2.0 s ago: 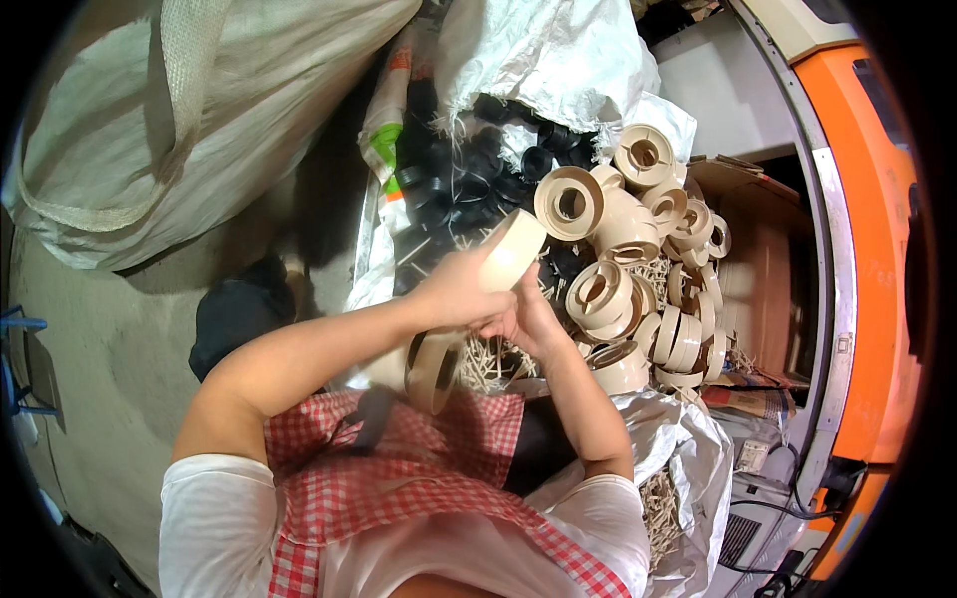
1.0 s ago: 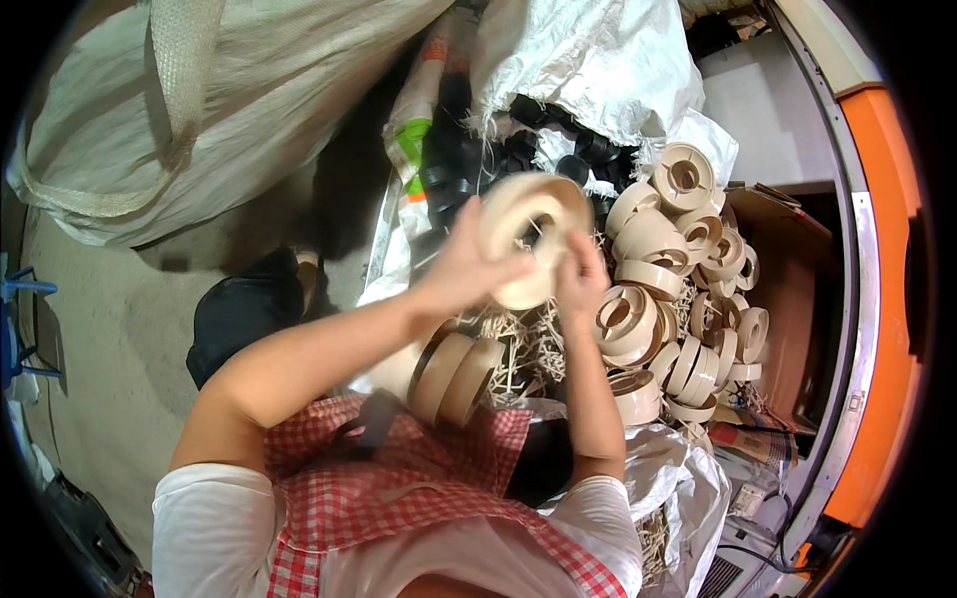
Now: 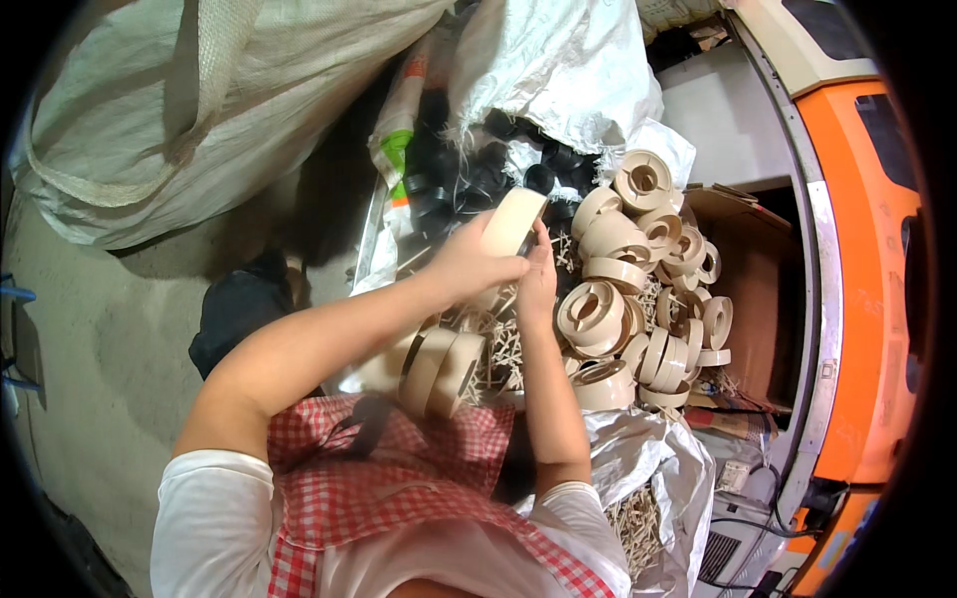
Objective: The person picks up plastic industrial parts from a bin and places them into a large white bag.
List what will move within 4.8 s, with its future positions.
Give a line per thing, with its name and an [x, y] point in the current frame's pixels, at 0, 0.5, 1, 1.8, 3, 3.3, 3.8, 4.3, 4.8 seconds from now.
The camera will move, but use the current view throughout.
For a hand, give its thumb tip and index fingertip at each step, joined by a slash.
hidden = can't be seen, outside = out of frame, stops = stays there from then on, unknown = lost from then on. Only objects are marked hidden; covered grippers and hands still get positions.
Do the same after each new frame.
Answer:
beige plastic ring: [511, 227] [522, 258] [522, 257] [479, 375] stops
beige plastic ring: [591, 314] [591, 314] [591, 314] [477, 221] [513, 234] [488, 296] [516, 271] stops
left hand: [525, 262]/[519, 219] [523, 301]/[523, 251] [522, 299]/[518, 232] [490, 230]/[478, 212] [524, 280]/[521, 241] [514, 278]/[519, 275] [521, 308]/[520, 276] stops
right hand: [531, 243]/[532, 224] [521, 284]/[499, 276] [507, 302]/[511, 286] [489, 254]/[487, 251] [508, 279]/[511, 253] [500, 318]/[496, 289] [508, 295]/[511, 270] [520, 282]/[515, 269] [504, 306]/[488, 278]

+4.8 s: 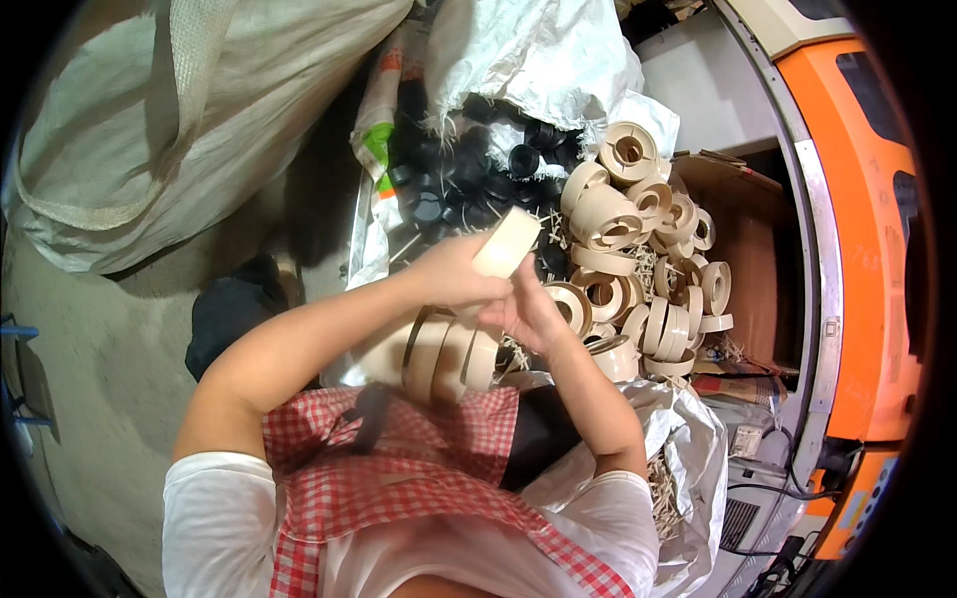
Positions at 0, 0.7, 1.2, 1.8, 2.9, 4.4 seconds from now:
beige plastic ring: [453, 360] [453, 360] [453, 360] [453, 360] [453, 360] [561, 339]
beige plastic ring: [480, 360] [480, 360] [480, 360] [480, 360] [480, 360] [593, 364]
beige plastic ring: [505, 247] [496, 381] [505, 356] [505, 356] [505, 356] [622, 392]
beige plastic ring: [562, 311] [551, 315] [509, 233] [479, 216] [511, 237] [640, 426]
stack of beige plastic rings: [405, 351] [405, 351] [405, 351] [405, 351] [405, 351] [509, 280]
left hand: [508, 283]/[508, 251] [507, 361]/[507, 329] [483, 239]/[464, 212] [498, 234]/[479, 207] [511, 283]/[518, 239] [456, 375]/[468, 248]
right hand: [498, 285]/[481, 259] [569, 323]/[597, 309] [562, 247]/[552, 240] [586, 259]/[595, 252] [513, 270]/[530, 245] [566, 333]/[566, 320]

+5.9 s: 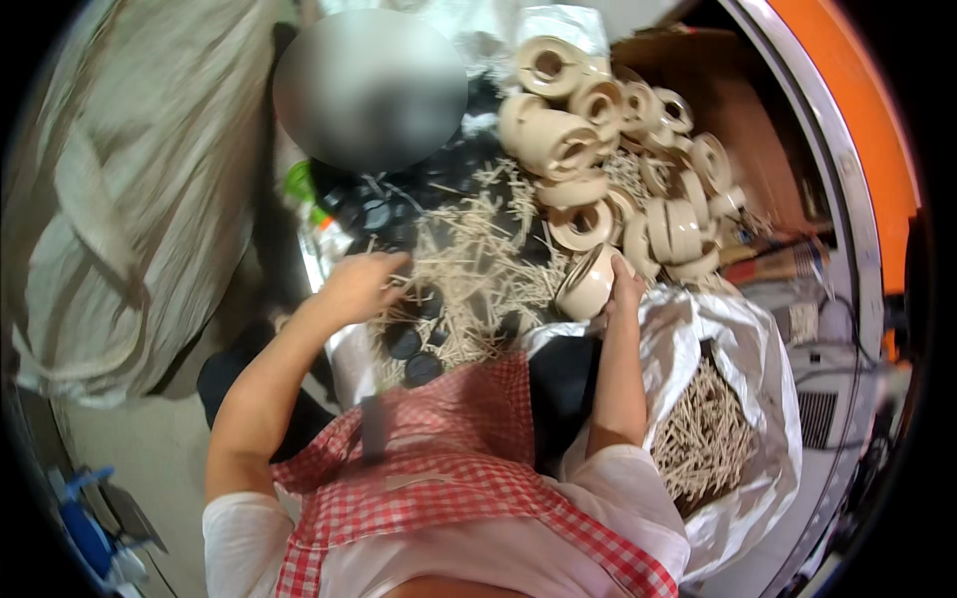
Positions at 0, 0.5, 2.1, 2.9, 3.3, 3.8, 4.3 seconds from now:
beige plastic ring: [588, 281] [381, 227] [358, 240] [400, 234] [383, 286] [403, 239] [406, 317]
beige plastic ring: hidden [420, 254] [332, 302] [332, 302] [332, 302] [332, 302] [465, 273]
black plastic cap: hidden hidden [417, 229] hidden hidden hidden [424, 314]
left hand: [402, 294]/[407, 257] [432, 263]/[385, 198] [393, 237]/[390, 201] [426, 273]/[418, 215] [422, 261]/[419, 254] [432, 279]/[408, 215] [414, 311]/[382, 274]
right hand: [611, 259]/[627, 261] [467, 261]/[475, 241] [439, 223]/[427, 195] [424, 252]/[422, 232] [411, 302]/[404, 248] [429, 248]/[422, 245] [479, 288]/[492, 261]

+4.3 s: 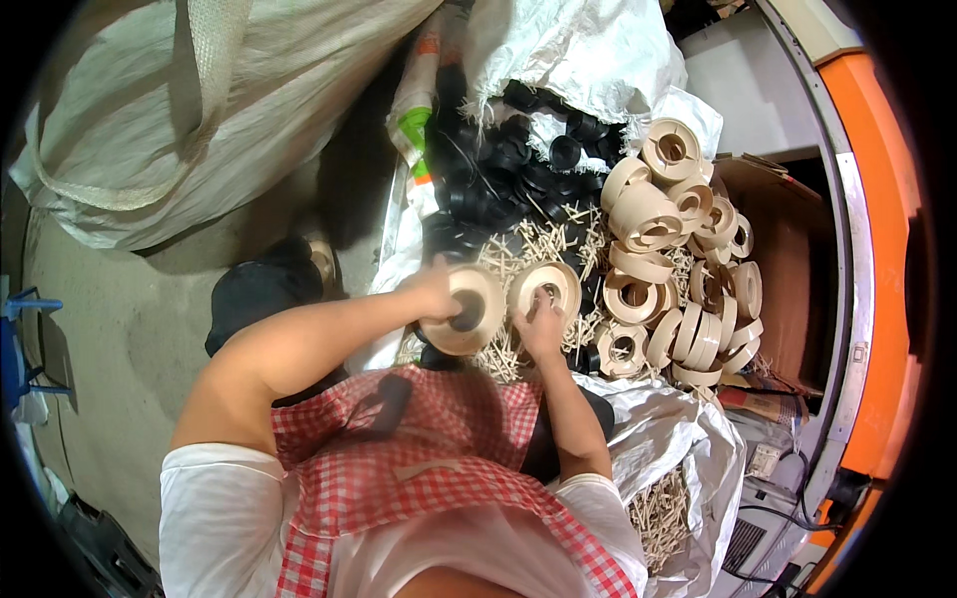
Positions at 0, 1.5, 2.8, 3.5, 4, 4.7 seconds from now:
beige plastic ring: [544, 298] [519, 231] [488, 310] stops
beige plastic ring: [641, 263] [641, 263] [601, 234] [476, 163] [527, 219] [525, 243]
left hand: [465, 305]/[444, 254] [524, 268]/[528, 226] [503, 256]/[485, 230] [504, 197]/[482, 153] [536, 255]/[537, 214] [536, 271]/[535, 237]
right hand: [519, 308]/[541, 290] [522, 256]/[532, 239] [578, 268]/[599, 266] [544, 196]/[549, 182] [526, 252]/[538, 218] [508, 286]/[529, 241]

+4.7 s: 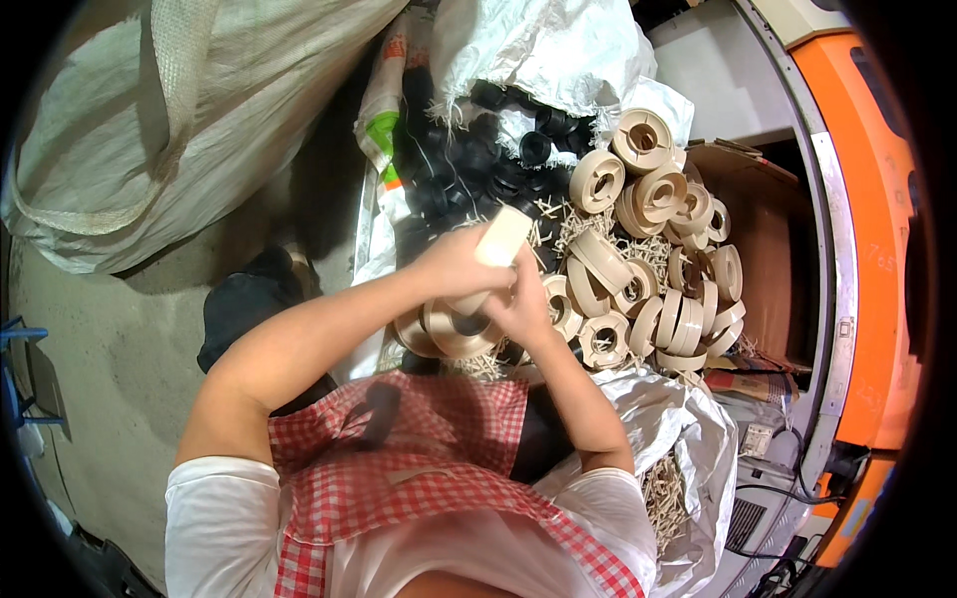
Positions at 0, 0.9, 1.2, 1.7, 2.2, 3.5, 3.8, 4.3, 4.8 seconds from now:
beige plastic ring: [499, 244] [510, 238] [513, 244] [473, 326] [462, 333] stops
beige plastic ring: [555, 308] [555, 308] [555, 308] [554, 297] [508, 198] [500, 260] [524, 236] [522, 228] [488, 341]
black plastic cap: hidden hidden hidden hidden hidden [517, 280] [538, 256] [514, 301] [490, 342]
left hand: [512, 270]/[509, 237] [513, 278]/[505, 229] [514, 280]/[505, 224] [481, 297]/[474, 274] [500, 193]/[490, 170] [528, 254]/[536, 237] [531, 278]/[539, 245] [533, 269]/[530, 228] [499, 319]/[513, 291]
right hand: [486, 287]/[504, 240] [501, 264]/[504, 243] [515, 271]/[516, 249] [546, 307]/[569, 288] [548, 229]/[551, 218] [504, 295]/[519, 277] [508, 276]/[536, 246] [522, 246]/[537, 223] [562, 296]/[580, 282]

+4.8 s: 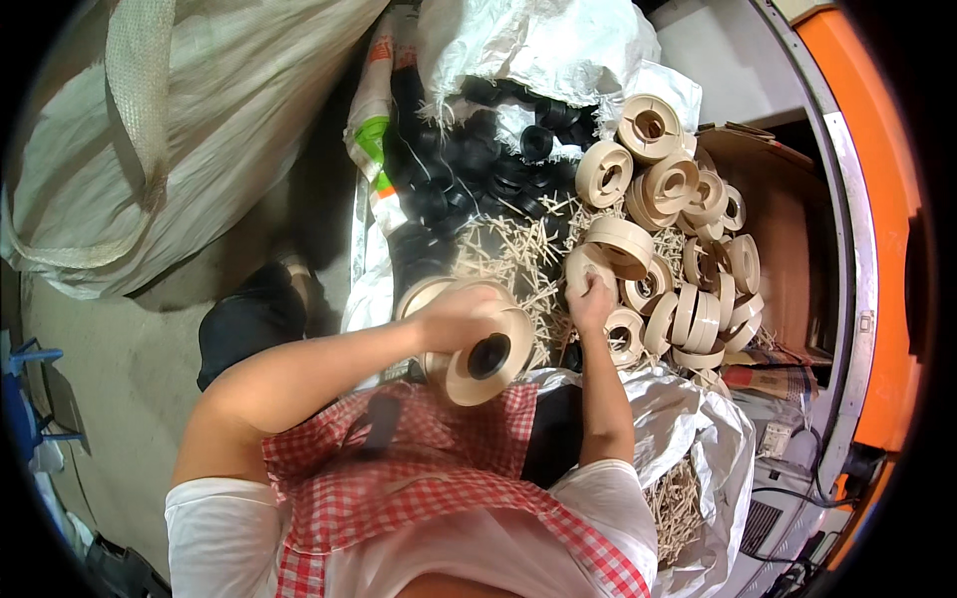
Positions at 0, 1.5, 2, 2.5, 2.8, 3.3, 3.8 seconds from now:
beige plastic ring: [453, 314] [453, 314] [453, 314] [453, 314] [453, 314] [453, 314] [447, 337]
beige plastic ring: [589, 275] [484, 241] [497, 203] [511, 206] [500, 215] [510, 210] [501, 351]
left hand: [499, 329]/[514, 298] [508, 234]/[519, 221] [513, 232]/[514, 211] [519, 247]/[524, 211] [513, 249]/[518, 227] [516, 254]/[515, 213] [453, 290]/[435, 263]
right hand: [572, 295]/[591, 280] [499, 277]/[504, 264] [493, 265]/[507, 216] [505, 235]/[519, 209] [495, 254]/[511, 211] [516, 253]/[532, 220] [503, 368]/[547, 317]

